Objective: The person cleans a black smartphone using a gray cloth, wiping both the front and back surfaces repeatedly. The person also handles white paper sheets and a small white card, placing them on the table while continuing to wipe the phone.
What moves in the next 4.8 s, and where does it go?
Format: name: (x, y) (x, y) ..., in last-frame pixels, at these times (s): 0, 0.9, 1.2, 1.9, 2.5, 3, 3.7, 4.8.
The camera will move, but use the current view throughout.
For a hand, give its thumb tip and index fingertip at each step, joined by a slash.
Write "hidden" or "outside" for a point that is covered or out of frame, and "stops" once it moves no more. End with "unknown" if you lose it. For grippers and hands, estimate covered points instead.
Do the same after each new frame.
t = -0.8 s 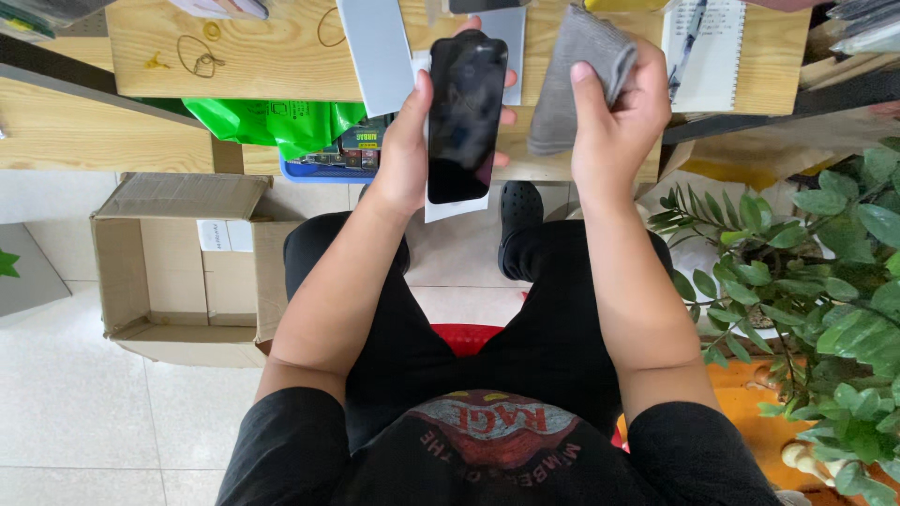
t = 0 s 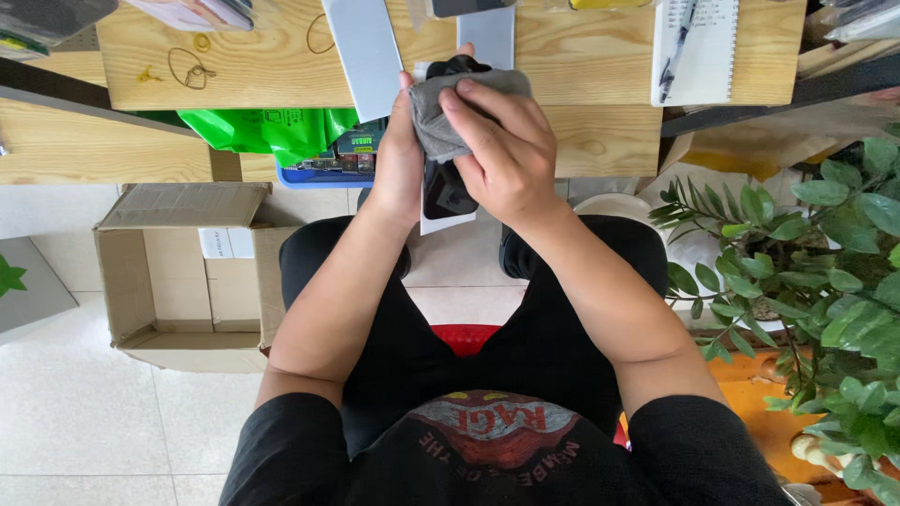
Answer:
black phone screen glass with white paper sleeve: (449, 166) (377, 93) (421, 128) (438, 168) (404, 140) (373, 119) (393, 99) (422, 92)
gray cloth: (447, 112) (413, 190) (422, 180) (452, 115) (498, 149) (457, 179) (508, 143) (448, 125)
left hand: (406, 75)/(467, 54) (310, 48)/(391, 22) (367, 65)/(412, 25) (402, 73)/(450, 70) (366, 52)/(418, 59) (280, 31)/(382, 13) (337, 49)/(410, 25) (376, 70)/(444, 61)
right hand: (473, 114)/(452, 95) (414, 195)/(394, 196) (455, 170)/(426, 144) (476, 121)/(465, 73) (509, 101)/(506, 61) (423, 199)/(431, 182) (492, 144)/(490, 73) (420, 161)/(411, 158)

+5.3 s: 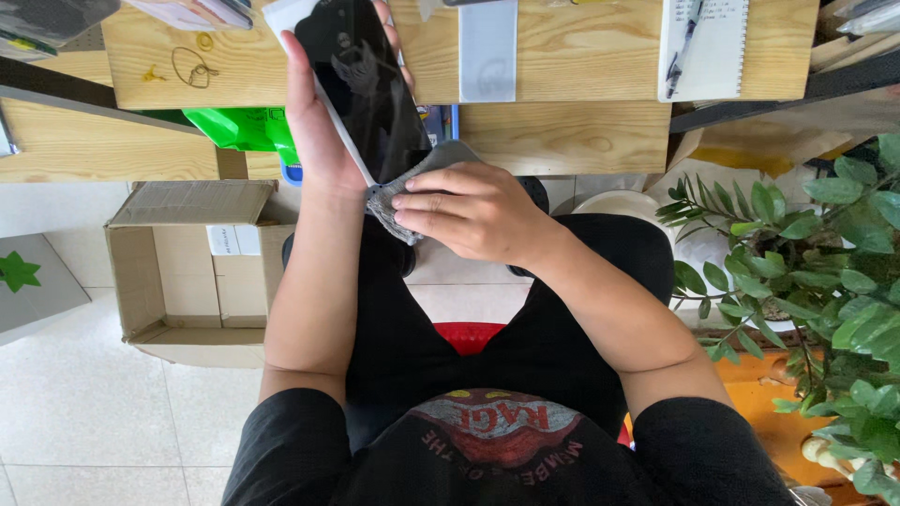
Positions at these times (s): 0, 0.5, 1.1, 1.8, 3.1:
black phone screen glass with white paper sleeve: (361, 90) (451, 133) (412, 107) (366, 107) (453, 138)
gray cloth: (415, 186) (512, 86) (440, 151) (415, 230) (509, 104)
left hand: (288, 36)/(375, 3) (411, 79)/(452, 42) (360, 64)/(406, 28) (284, 53)/(379, 27) (413, 67)/(464, 65)
right hand: (412, 217)/(397, 215) (536, 89)/(528, 62) (408, 208)/(397, 205) (423, 219)/(406, 211) (494, 89)/(506, 72)

